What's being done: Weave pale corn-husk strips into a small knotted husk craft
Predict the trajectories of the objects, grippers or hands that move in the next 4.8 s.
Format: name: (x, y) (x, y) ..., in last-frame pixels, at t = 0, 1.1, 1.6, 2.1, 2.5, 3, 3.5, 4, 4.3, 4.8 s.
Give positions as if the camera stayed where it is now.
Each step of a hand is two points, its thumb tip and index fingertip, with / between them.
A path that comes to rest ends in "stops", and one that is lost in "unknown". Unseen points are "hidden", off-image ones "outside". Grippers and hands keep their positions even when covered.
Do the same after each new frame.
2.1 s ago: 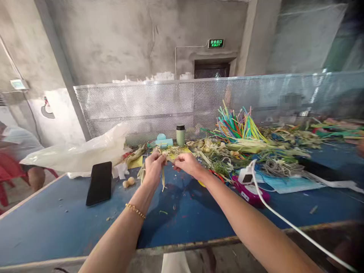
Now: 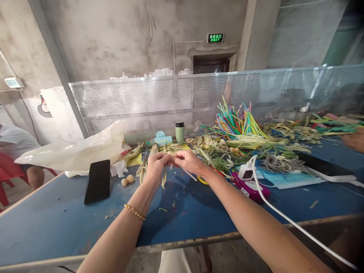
pale knotted corn-husk strips: (170, 161) (157, 158) (156, 158) (170, 163) (172, 161) stops
left hand: (172, 155)/(171, 161) (154, 153)/(153, 152) (154, 153)/(154, 153) (175, 156)/(171, 159) (174, 155)/(172, 157) (173, 157)/(168, 164) (175, 160)/(172, 157) (173, 159)/(170, 160) (172, 156)/(170, 161) (172, 158)/(172, 162)
right hand: (173, 161)/(174, 166) (173, 164)/(176, 170) (179, 159)/(185, 166) (168, 168)/(174, 171) (175, 164)/(175, 168) (177, 166)/(175, 169) (174, 159)/(175, 164) stops

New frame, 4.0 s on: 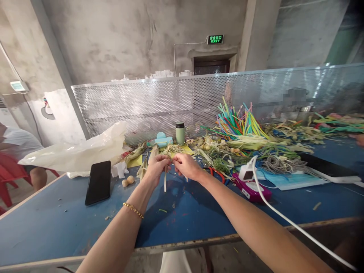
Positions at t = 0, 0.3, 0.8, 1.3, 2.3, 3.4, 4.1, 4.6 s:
pale knotted corn-husk strips: (170, 162) (170, 161) (172, 162) (160, 158) (171, 160) (161, 157) (172, 160) (171, 160)
left hand: (173, 160)/(169, 161) (172, 157)/(170, 162) (172, 159)/(172, 163) (160, 153)/(158, 155) (174, 156)/(170, 162) (160, 153)/(158, 154) (174, 157)/(171, 160) (171, 157)/(170, 163)
right hand: (172, 162)/(173, 166) (172, 161)/(174, 166) (172, 161)/(173, 166) (168, 169)/(170, 170) (173, 161)/(175, 168) (175, 159)/(177, 165) (172, 162)/(176, 166) (175, 163)/(175, 169)

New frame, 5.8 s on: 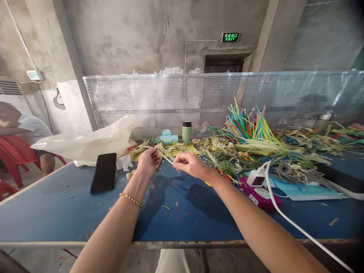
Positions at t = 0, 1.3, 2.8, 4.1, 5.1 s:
pale knotted corn-husk strips: (161, 154) (174, 157) (178, 160) (168, 153) (165, 148)
left hand: (158, 150)/(155, 150) (173, 156)/(174, 152) (175, 162)/(175, 163) (170, 149)/(166, 153) (167, 146)/(164, 152)
right hand: (173, 166)/(175, 170) (180, 164)/(178, 165) (179, 157)/(180, 159) (177, 160)/(179, 163) (190, 165)/(186, 167)

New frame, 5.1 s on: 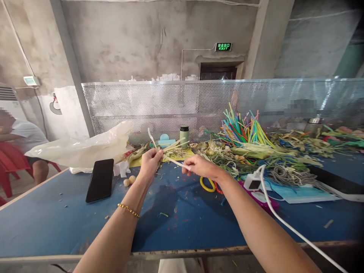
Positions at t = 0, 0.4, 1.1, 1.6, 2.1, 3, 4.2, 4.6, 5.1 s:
pale knotted corn-husk strips: (163, 153) (173, 159) (174, 163) (174, 162) (176, 162) (177, 164) (175, 164) (173, 163) (177, 165)
left hand: (165, 151)/(162, 158) (175, 157)/(170, 164) (176, 163)/(176, 161) (175, 163)/(175, 162) (174, 162)/(177, 162) (172, 163)/(174, 166) (176, 162)/(175, 169) (173, 162)/(172, 165) (176, 166)/(176, 169)
right hand: (188, 169)/(184, 172) (186, 155)/(182, 157) (180, 161)/(179, 164) (180, 158)/(180, 162) (180, 161)/(179, 164) (181, 161)/(180, 163) (184, 157)/(180, 159) (182, 159)/(180, 162) (180, 164)/(178, 168)

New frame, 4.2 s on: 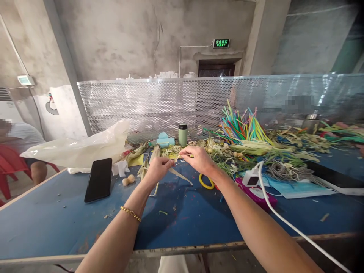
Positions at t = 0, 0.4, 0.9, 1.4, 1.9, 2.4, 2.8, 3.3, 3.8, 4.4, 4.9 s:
left hand: (174, 160)/(173, 167) (172, 160)/(171, 163) (174, 164)/(174, 167) (166, 158)/(168, 162) (173, 162)/(178, 156) (173, 158)/(177, 166) (173, 158)/(177, 150) (172, 155)/(175, 157) (174, 159)/(175, 165) (173, 159)/(174, 163) (173, 160)/(175, 166)
right hand: (182, 155)/(178, 156) (180, 157)/(179, 160) (178, 162)/(177, 166) (185, 163)/(185, 166) (180, 158)/(183, 161) (176, 159)/(177, 162) (173, 157)/(180, 164) (179, 149)/(179, 153) (180, 156)/(179, 159) (178, 153)/(176, 157) (178, 151)/(179, 156)

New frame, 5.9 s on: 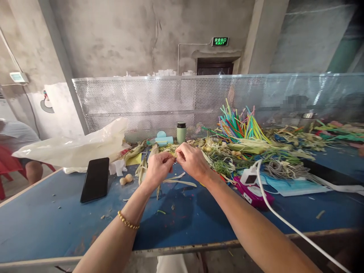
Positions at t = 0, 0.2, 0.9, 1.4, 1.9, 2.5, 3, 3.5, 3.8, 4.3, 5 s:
pale knotted corn-husk strips: (173, 166) (171, 167) (170, 168) (169, 168) (167, 166) (169, 169) (171, 172) (170, 168) (172, 163) (163, 158) (177, 159)
left hand: (172, 160)/(173, 168) (172, 158)/(174, 164) (174, 161)/(174, 165) (174, 164)/(175, 164) (175, 157)/(176, 160) (174, 159)/(176, 161) (173, 161)/(173, 165) (175, 163)/(175, 164) (173, 165)/(171, 166) (173, 161)/(167, 165) (172, 161)/(178, 159)
right hand: (179, 152)/(178, 155) (178, 149)/(177, 151) (174, 151)/(175, 159) (180, 145)/(179, 151) (175, 150)/(176, 153) (173, 153)/(172, 159) (173, 154)/(173, 160) (179, 147)/(180, 154) (182, 144)/(181, 150) (169, 159)/(165, 169) (174, 152)/(177, 157)

